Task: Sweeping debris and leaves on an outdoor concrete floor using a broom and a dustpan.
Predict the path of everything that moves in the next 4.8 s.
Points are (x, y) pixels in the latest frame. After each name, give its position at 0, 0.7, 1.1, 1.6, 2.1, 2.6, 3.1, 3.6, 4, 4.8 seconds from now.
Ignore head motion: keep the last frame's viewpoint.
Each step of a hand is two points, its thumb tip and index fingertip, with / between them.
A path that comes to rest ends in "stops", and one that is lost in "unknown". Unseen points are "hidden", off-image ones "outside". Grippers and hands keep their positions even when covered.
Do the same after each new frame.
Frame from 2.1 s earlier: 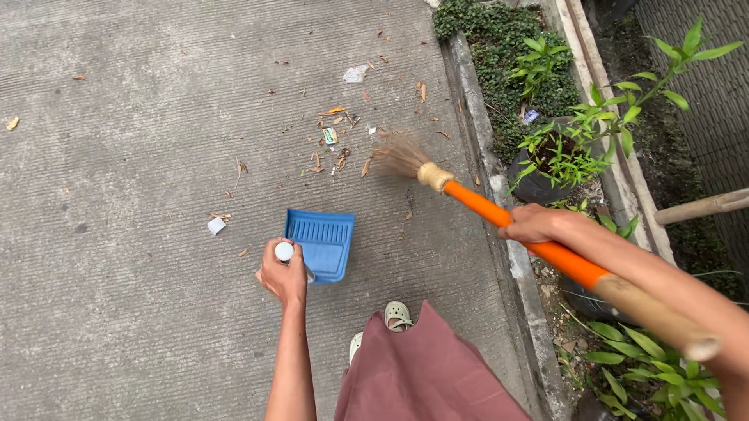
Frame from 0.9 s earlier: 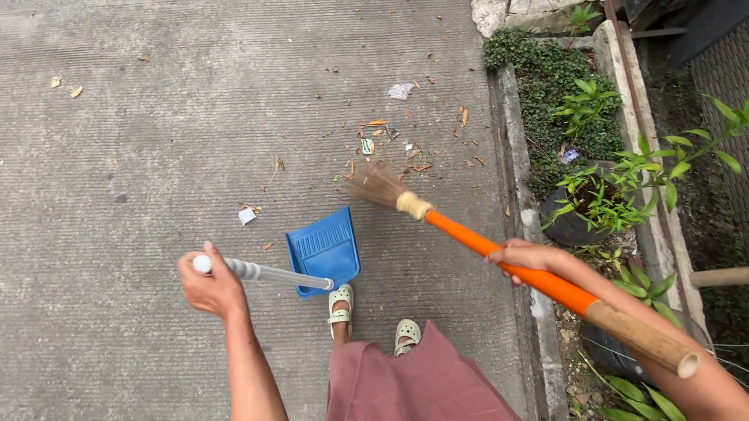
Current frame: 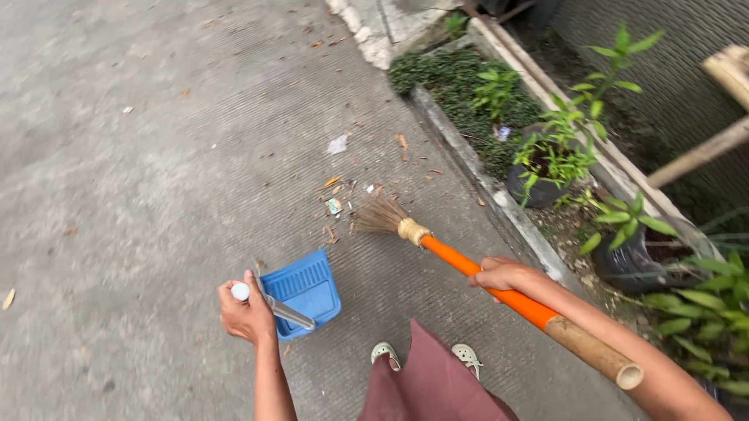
stick broom with orange bamboo handle: (474, 270) (596, 362) (676, 420) outside outside outside outside outside outside (532, 399)
blue dustpan with long white handle: (301, 296) (396, 249) (437, 278) (474, 297) (508, 256) (513, 259) (495, 292) (503, 286) stops
left hand: (248, 272)/(240, 287) (391, 237)/(380, 238) (454, 260)/(446, 251) (517, 259)/(513, 244) (529, 256)/(527, 246) (533, 252)/(534, 242) (530, 266)/(535, 259) (567, 292)/(577, 272) outside (496, 387)/(510, 379)
right hand: (469, 283)/(488, 285) (601, 380)/(601, 380) outside outside outside outside outside outside outside outside

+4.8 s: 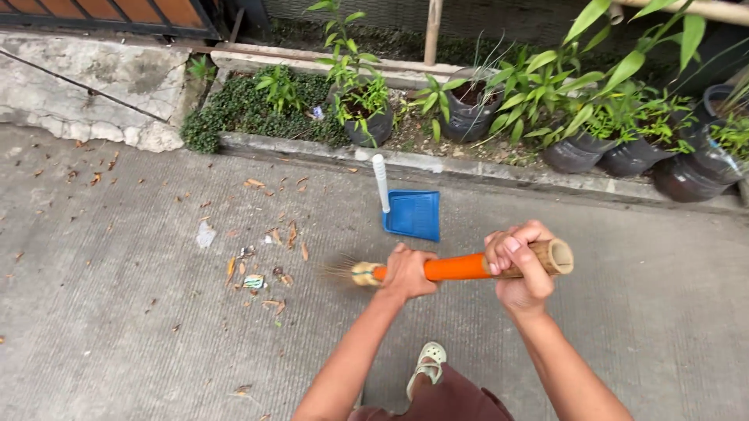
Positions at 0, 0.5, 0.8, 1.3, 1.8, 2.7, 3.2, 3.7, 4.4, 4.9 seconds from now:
stick broom with orange bamboo handle: (445, 269) (420, 308) (373, 315) (348, 317) (321, 313) (241, 327) (255, 299) (227, 289) (239, 354) (249, 333)
small square white paper scrap: hidden hidden hidden hidden hidden outside outside outside (218, 394) (172, 339)
left hand: (437, 282)/(441, 268) (434, 316)/(437, 296) (397, 322)/(398, 306) (371, 321)/(372, 309) (346, 321)/(351, 304) (272, 345)/(264, 344) (290, 300)/(280, 293) (258, 286)/(245, 281) (265, 338)/(252, 332) (280, 333)/(271, 332)
right hand: (511, 241)/(519, 252) (440, 295)/(441, 319) (355, 304)/(359, 319) (368, 304)/(366, 317) (313, 286)/(321, 300) (197, 226)/(209, 228) (187, 266)/(206, 265) (169, 194)/(195, 197) (212, 369)/(234, 350) (178, 249)/(205, 250)

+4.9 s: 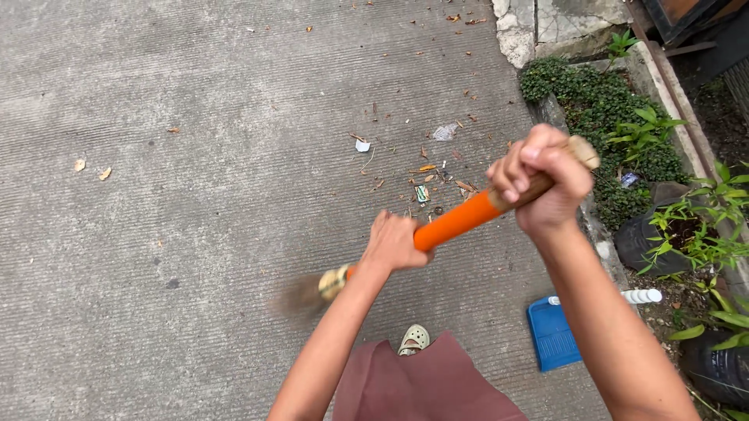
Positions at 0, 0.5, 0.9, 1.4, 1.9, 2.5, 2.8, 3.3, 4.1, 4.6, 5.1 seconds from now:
stick broom with orange bamboo handle: (435, 233) (461, 229) (454, 211) (356, 252) (366, 186) (315, 214) (316, 178) (319, 144) (365, 110) (395, 164) (479, 121)
left hand: (425, 252)/(420, 242) (461, 244)/(459, 234) (451, 219)/(444, 211) (360, 266)/(351, 268) (392, 195)/(380, 185) (324, 237)/(319, 230) (343, 197)/(336, 190) (350, 176)/(341, 165) (394, 143)/(387, 130) (400, 203)/(403, 196) (478, 162)/(473, 148)
right hand: (536, 149)/(538, 172) (485, 209)/(507, 224) (530, 196)/(533, 214) (400, 189)/(406, 198) (360, 189)/(379, 200) (335, 166)/(345, 175) (300, 151)/(315, 159) (333, 58)/(341, 76) (353, 49)/(364, 68) (425, 84)/(431, 101) (553, 46)/(555, 75)

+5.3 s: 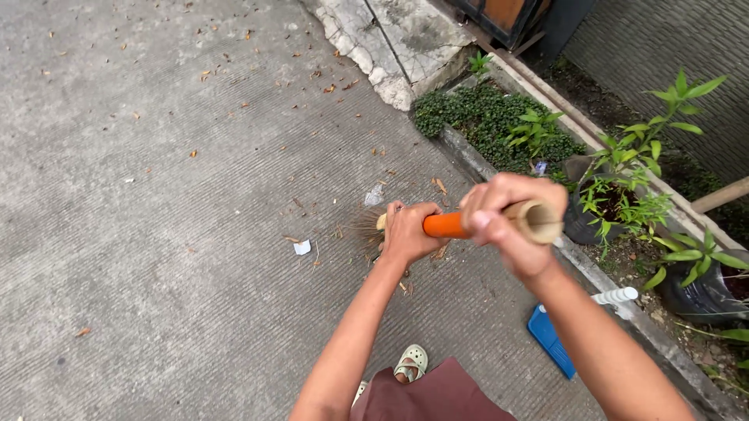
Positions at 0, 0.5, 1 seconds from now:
stick broom with orange bamboo handle: (442, 225) (427, 256) (438, 281)
left hand: (447, 236)/(437, 222) (407, 268)/(422, 236) (464, 186)/(464, 167)
right hand: (484, 212)/(498, 229) (420, 331)/(435, 319) (473, 373)/(434, 338)

